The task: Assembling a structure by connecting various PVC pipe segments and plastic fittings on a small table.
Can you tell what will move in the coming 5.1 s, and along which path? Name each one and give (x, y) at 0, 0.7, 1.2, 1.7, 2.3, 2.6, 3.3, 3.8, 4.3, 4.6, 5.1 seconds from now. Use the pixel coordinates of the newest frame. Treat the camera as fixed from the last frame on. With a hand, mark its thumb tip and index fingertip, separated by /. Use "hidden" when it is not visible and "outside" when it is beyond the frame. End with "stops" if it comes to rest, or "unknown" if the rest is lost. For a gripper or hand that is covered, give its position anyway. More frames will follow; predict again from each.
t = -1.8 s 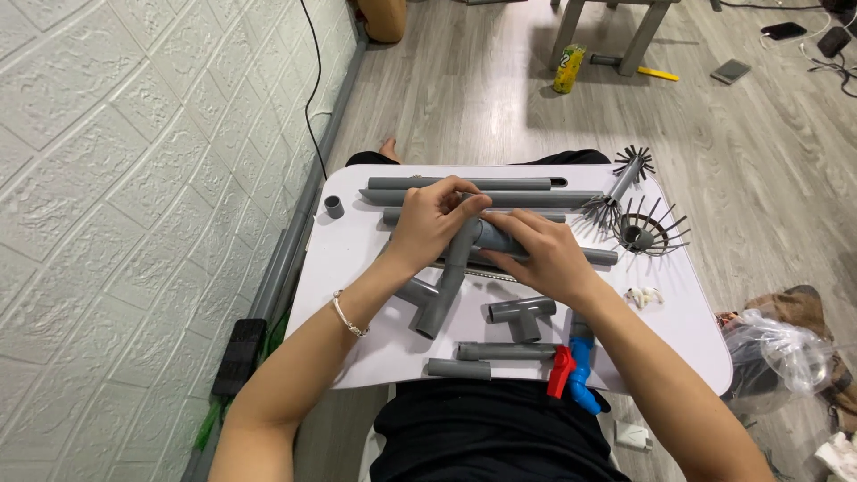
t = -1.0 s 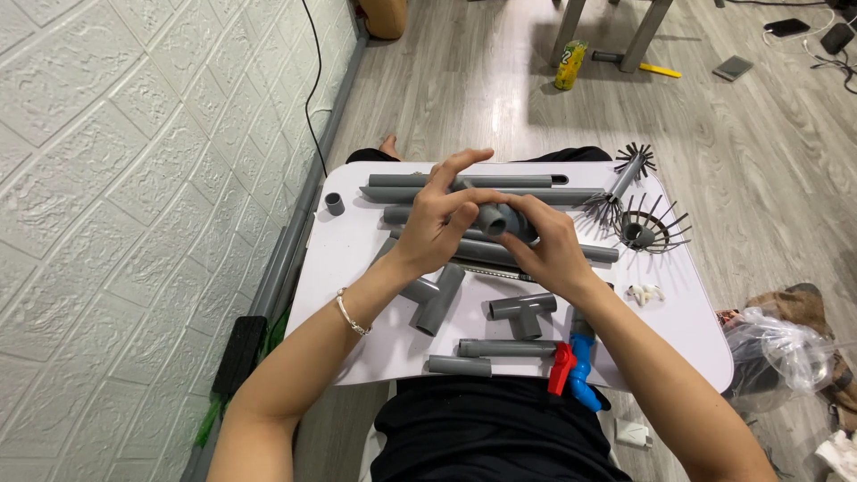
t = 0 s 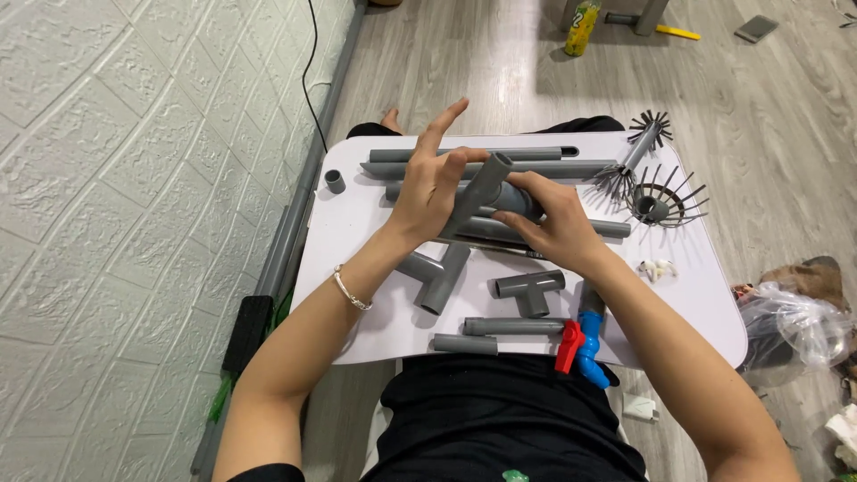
grey PVC tee with short pipe inserted: (477, 194) (494, 161) (495, 163) (488, 188) (520, 153) (487, 200) (521, 158) (502, 159) (498, 166) (491, 189) (492, 174)
wide blue-grey pipe sleeve: (514, 199) (521, 189) (522, 194) (520, 203) (529, 191) (513, 211) (526, 193) (527, 191) (523, 197) (514, 209) (521, 198)
left hand: (462, 157)/(498, 163) (478, 180)/(511, 190) (488, 183)/(513, 189) (491, 186)/(512, 187) (484, 191)/(501, 212) (483, 173)/(504, 177) (483, 178)/(500, 199) (497, 199)/(517, 198) (495, 199)/(512, 203) (482, 184)/(502, 181) (501, 205)/(513, 204)

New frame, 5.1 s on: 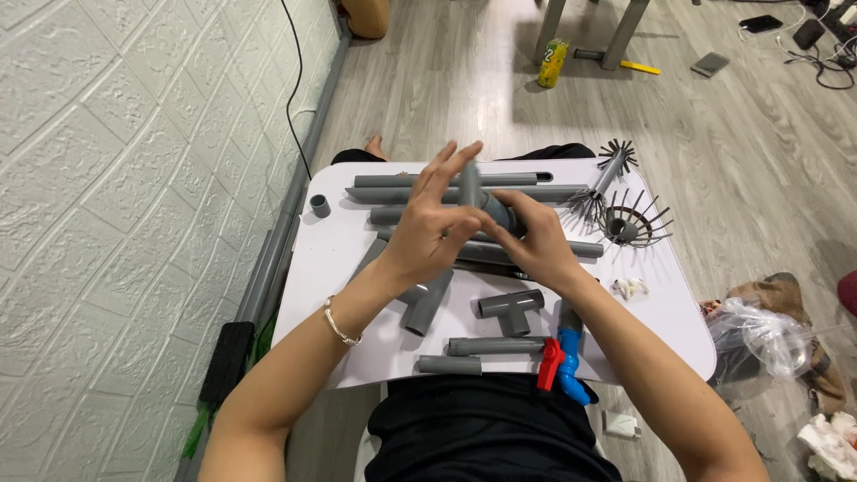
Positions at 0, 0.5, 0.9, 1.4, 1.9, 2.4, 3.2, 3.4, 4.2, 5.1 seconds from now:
grey PVC tee with short pipe inserted: (470, 191) (503, 170) (507, 167) (499, 174) (476, 204) (484, 196) (477, 203) (477, 194) (475, 200) (473, 207)
wide blue-grey pipe sleeve: (498, 214) (510, 203) (516, 202) (511, 205) (512, 218) (517, 213) (509, 206) (509, 207) (502, 218) (504, 220)
left hand: (479, 220)/(491, 220) (476, 212)/(483, 221) (483, 219)/(485, 227) (474, 212)/(484, 221) (483, 216)/(496, 187) (476, 209)/(485, 160) (472, 208)/(493, 157) (463, 212)/(481, 149) (469, 214)/(486, 165) (490, 224)/(478, 197)
right hand: (482, 223)/(486, 202) (491, 217)/(498, 188) (494, 215)/(505, 189) (492, 214)/(497, 191) (487, 226)/(486, 193) (492, 220)/(497, 182) (490, 215)/(497, 183) (491, 216)/(497, 185) (490, 229)/(484, 201) (491, 234)/(491, 200)

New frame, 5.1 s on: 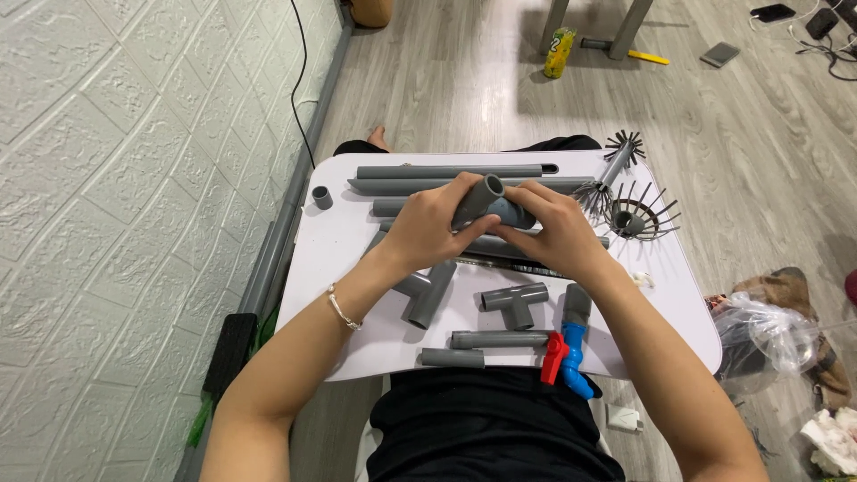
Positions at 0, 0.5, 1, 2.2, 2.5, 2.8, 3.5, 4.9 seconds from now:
wide blue-grey pipe sleeve: (510, 213) (512, 225) (512, 222) (509, 217) (518, 202) (523, 202) (529, 198) (504, 201)
left hand: (495, 217)/(484, 189) (497, 225)/(490, 192) (493, 225)/(485, 194) (504, 226)/(502, 168) (507, 237)/(501, 192) (506, 245)/(505, 177) (481, 210)/(484, 180) (475, 210)/(479, 208)
right hand: (496, 227)/(496, 192) (490, 239)/(498, 216) (494, 233)/(499, 210) (498, 224)/(500, 197) (501, 212)/(505, 182) (513, 202)/(516, 180) (528, 193)/(528, 179) (517, 198)/(509, 197)

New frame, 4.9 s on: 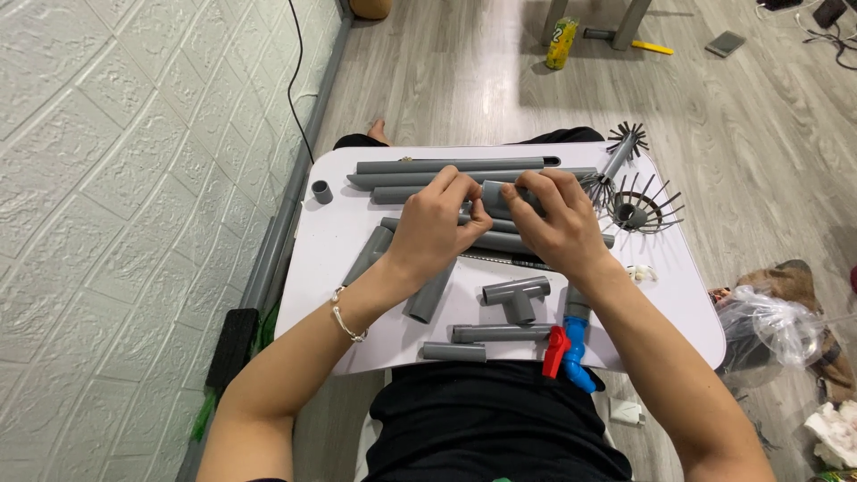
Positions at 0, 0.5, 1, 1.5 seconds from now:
wide blue-grey pipe sleeve: (501, 195) (503, 195) (493, 198) (592, 126)
left hand: (472, 205)/(476, 203) (487, 202)/(483, 201) (490, 197)/(476, 192) (405, 176)/(409, 180)
right hand: (514, 193)/(506, 191) (512, 195)/(507, 181) (495, 203)/(501, 174) (586, 133)/(602, 109)

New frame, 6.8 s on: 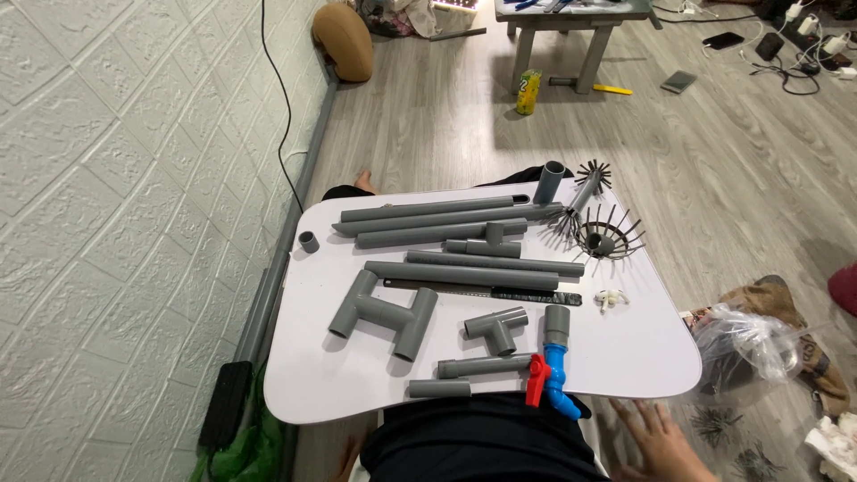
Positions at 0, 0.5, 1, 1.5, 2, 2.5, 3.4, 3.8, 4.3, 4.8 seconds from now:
blue tap with red handle and grey socket: (553, 363) (553, 363) (553, 363) (553, 363) (553, 363) (553, 363) (553, 363) (553, 377) (558, 344) (550, 314)
short grey PVC pipe: (439, 388) (439, 388) (439, 388) (439, 388) (439, 388) (439, 388) (439, 388) (426, 386) (431, 329) (447, 344)
right hand: (626, 464)/(618, 401) (600, 449)/(606, 415) (603, 458)/(587, 413) (614, 480)/(595, 427) (613, 447)/(602, 429) (726, 340)/(701, 339) (694, 289)/(683, 290) (593, 341)/(546, 293) (574, 313)/(557, 274) (553, 307)/(560, 277)

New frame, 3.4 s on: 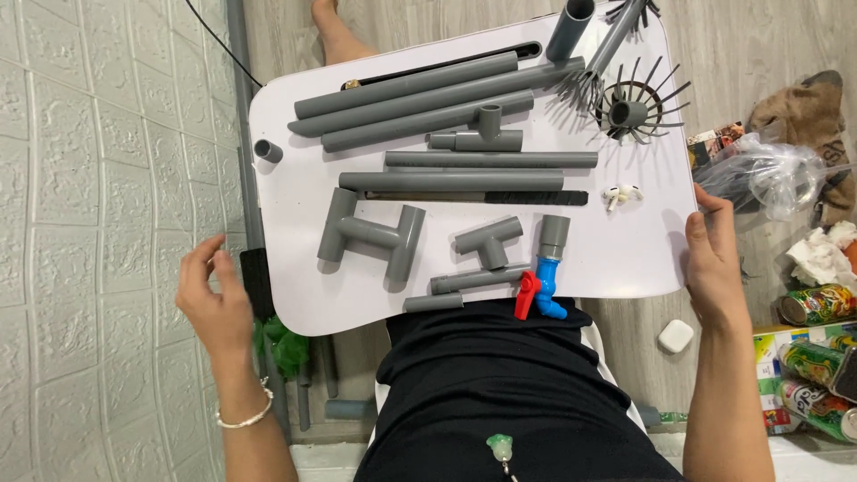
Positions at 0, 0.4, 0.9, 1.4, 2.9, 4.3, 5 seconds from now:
blue tap with red handle and grey socket: (545, 272) (545, 275) (552, 255) (548, 227) (540, 222) (523, 210) (518, 199)
short grey PVC pipe: (434, 301) (435, 296) (433, 241) (450, 247) (470, 227) (455, 223) (447, 220)
left hand: (228, 257)/(227, 240) (462, 312)/(464, 287) (464, 277)/(461, 245) (474, 267)/(457, 247) (497, 265)/(490, 227) (471, 242)/(473, 215) (470, 240)/(468, 213)
right hand: (699, 214)/(690, 200) (582, 272)/(543, 240) (567, 263)/(555, 231) (547, 261)/(558, 231) (540, 278)/(540, 233) (520, 250)/(525, 219) (524, 238)/(530, 204)

